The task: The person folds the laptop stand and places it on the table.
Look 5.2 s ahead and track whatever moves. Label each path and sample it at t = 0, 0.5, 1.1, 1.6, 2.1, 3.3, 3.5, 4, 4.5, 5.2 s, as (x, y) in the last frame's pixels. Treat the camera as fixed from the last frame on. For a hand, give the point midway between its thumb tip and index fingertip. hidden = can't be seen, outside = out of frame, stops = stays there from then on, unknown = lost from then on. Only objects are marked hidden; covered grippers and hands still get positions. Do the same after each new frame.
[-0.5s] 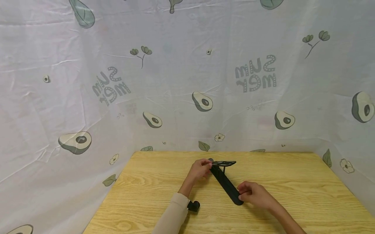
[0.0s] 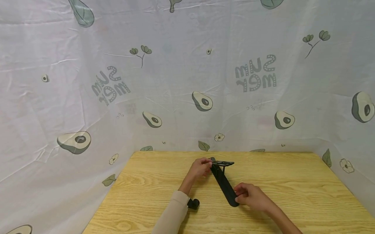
right hand: (230, 195) (227, 197) (225, 198) (222, 200) (220, 201) (227, 170) (225, 167) (220, 165) stops

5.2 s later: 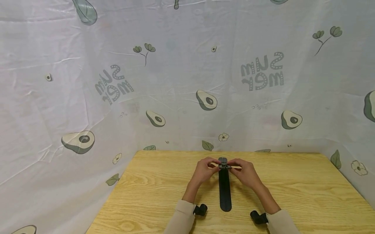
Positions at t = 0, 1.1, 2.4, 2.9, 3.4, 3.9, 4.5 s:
left hand: (216, 166) (216, 169) (216, 173) (216, 172) (215, 174) (216, 176) (215, 179)
right hand: (224, 166) (224, 170) (224, 174) (224, 174) (224, 175) (224, 177) (224, 180)

